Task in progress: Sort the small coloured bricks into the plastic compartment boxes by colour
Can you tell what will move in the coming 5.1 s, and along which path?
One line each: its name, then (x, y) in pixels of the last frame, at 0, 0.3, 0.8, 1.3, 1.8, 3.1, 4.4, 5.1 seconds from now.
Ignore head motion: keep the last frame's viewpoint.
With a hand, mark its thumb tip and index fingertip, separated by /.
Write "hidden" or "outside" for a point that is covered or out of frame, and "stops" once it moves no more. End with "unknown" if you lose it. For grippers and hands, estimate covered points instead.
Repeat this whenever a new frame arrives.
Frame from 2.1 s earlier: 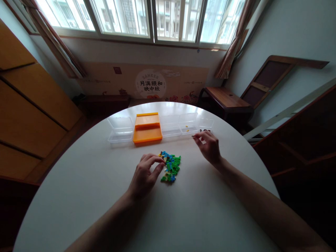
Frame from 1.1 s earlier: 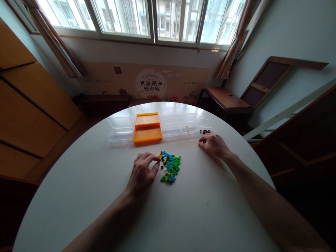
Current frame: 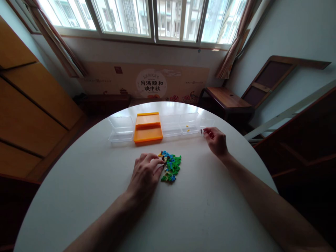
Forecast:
small brown brick: (163, 167) (164, 166) (169, 165) (198, 133) hidden hidden hidden hidden
small brown brick: hidden hidden hidden hidden (167, 164) (166, 165) (169, 164) (208, 129)
left hand: (161, 166)/(164, 165) (163, 166)/(164, 167) (169, 165)/(169, 167) (166, 164)/(168, 165) (159, 163)/(163, 155) (165, 167)/(167, 168) (166, 164)/(167, 164) (163, 162)/(164, 161)
right hand: (205, 133)/(203, 131) (191, 142)/(189, 143) (171, 169)/(170, 168) (199, 133)/(199, 133) (208, 130)/(206, 128) (186, 149)/(182, 149) (171, 166)/(170, 168) (208, 129)/(206, 129)

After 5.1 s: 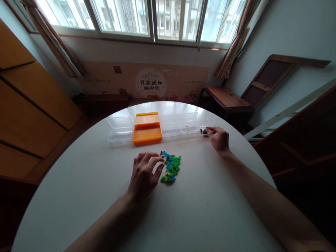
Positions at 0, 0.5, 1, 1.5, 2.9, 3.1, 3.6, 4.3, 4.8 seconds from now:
small brown brick: hidden (162, 164) (162, 164) (160, 164) (179, 151) (201, 132) (209, 131) hidden hidden
left hand: (161, 163)/(163, 162) (158, 164)/(164, 160) (159, 164)/(162, 164) (158, 163)/(160, 164) (164, 165)/(165, 167) (163, 165)/(164, 167) (159, 164)/(161, 162) (162, 164)/(163, 166) (166, 167)/(168, 168)
right hand: (207, 129)/(206, 129) (204, 132)/(202, 132) (200, 135)/(198, 134) (195, 138)/(192, 139) (182, 151)/(179, 152) (201, 134)/(199, 134) (209, 130)/(209, 131) (191, 141)/(190, 142) (170, 167)/(170, 172)

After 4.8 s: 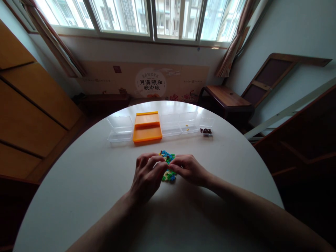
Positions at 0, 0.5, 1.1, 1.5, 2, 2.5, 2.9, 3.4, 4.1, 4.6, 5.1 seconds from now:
small brown brick: (169, 166) (177, 153) (207, 130) hidden hidden hidden hidden hidden hidden hidden hidden
small brown brick: hidden hidden hidden (159, 159) (158, 160) (167, 163) (167, 165) (191, 137) (204, 131) hidden hidden
left hand: (165, 167)/(168, 167) (164, 166)/(165, 167) (156, 162)/(159, 162) (154, 161)/(159, 157) (157, 160)/(158, 161) (164, 166)/(166, 167) (165, 165)/(165, 169) (165, 165)/(163, 169) (159, 164)/(163, 155) (160, 163)/(162, 163) (160, 164)/(162, 164)
right hand: (170, 167)/(169, 171) (180, 153)/(178, 154) (208, 130)/(206, 130) (202, 133)/(200, 133) (181, 153)/(178, 154) (170, 167)/(164, 167) (170, 168)/(166, 170) (192, 139)/(190, 139) (206, 130)/(204, 129) (200, 134)/(198, 133) (194, 137)/(191, 137)

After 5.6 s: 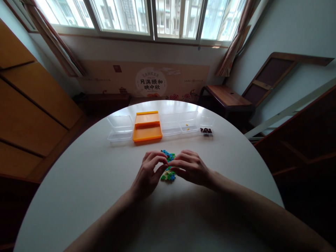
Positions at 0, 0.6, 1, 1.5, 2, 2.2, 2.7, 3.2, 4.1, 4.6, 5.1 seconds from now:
small brown brick: (167, 165) (170, 164) (185, 145) (213, 125) (204, 130) hidden hidden hidden hidden hidden hidden
small brown brick: hidden hidden hidden hidden hidden (179, 155) (179, 155) (182, 148) hidden hidden hidden
left hand: (166, 164)/(167, 166) (167, 165)/(168, 167) (162, 161)/(164, 162) (160, 160)/(161, 161) (163, 165)/(169, 158) (161, 165)/(166, 161) (160, 165)/(164, 162) (162, 166)/(165, 162) (155, 160)/(160, 152) (157, 161)/(161, 156) (157, 160)/(160, 158)
right hand: (173, 169)/(170, 167) (173, 168)/(172, 169) (188, 145)/(187, 147) (213, 126)/(212, 125) (206, 131)/(204, 130) (205, 131)/(203, 130) (185, 151)/(181, 148) (185, 149)/(182, 149) (198, 136)/(195, 133) (194, 139)/(191, 137) (190, 142)/(187, 141)

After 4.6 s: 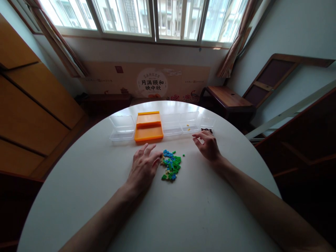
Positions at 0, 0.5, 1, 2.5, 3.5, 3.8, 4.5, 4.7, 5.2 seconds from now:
small yellow brick: (160, 156) (157, 157) (170, 161) hidden hidden hidden hidden hidden hidden
small green brick: hidden hidden hidden hidden (171, 162) (173, 158) (173, 122) (167, 131) (167, 131)
left hand: (158, 159)/(162, 154) (159, 158)/(161, 156) (167, 165)/(170, 163) (162, 163)/(164, 160) (168, 163)/(170, 164) (165, 163)/(166, 165) (152, 159)/(154, 159) (148, 159)/(152, 156) (151, 157)/(154, 155)
right hand: (195, 138)/(192, 137) (191, 141)/(188, 140) (171, 165)/(168, 167) (191, 141)/(188, 141) (172, 165)/(171, 167) (175, 160)/(173, 162) (176, 124)/(175, 123) (176, 127)/(174, 126) (171, 155)/(167, 155)

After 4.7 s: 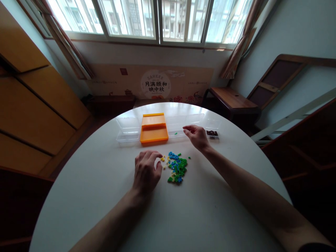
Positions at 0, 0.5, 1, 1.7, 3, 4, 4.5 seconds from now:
small yellow brick: hidden (163, 159) (163, 159) (163, 161) (172, 165) (196, 128) (196, 128)
left hand: (158, 161)/(162, 159) (160, 160)/(163, 157) (161, 160)/(163, 160) (161, 160)/(163, 162) (171, 166)/(170, 171) (159, 164)/(165, 161) (161, 163)/(164, 162)
right hand: (184, 130)/(183, 129) (181, 158)/(177, 158) (181, 158)/(178, 158) (182, 159)/(178, 159) (174, 167)/(169, 169) (204, 130)/(202, 128) (187, 146)/(184, 146)

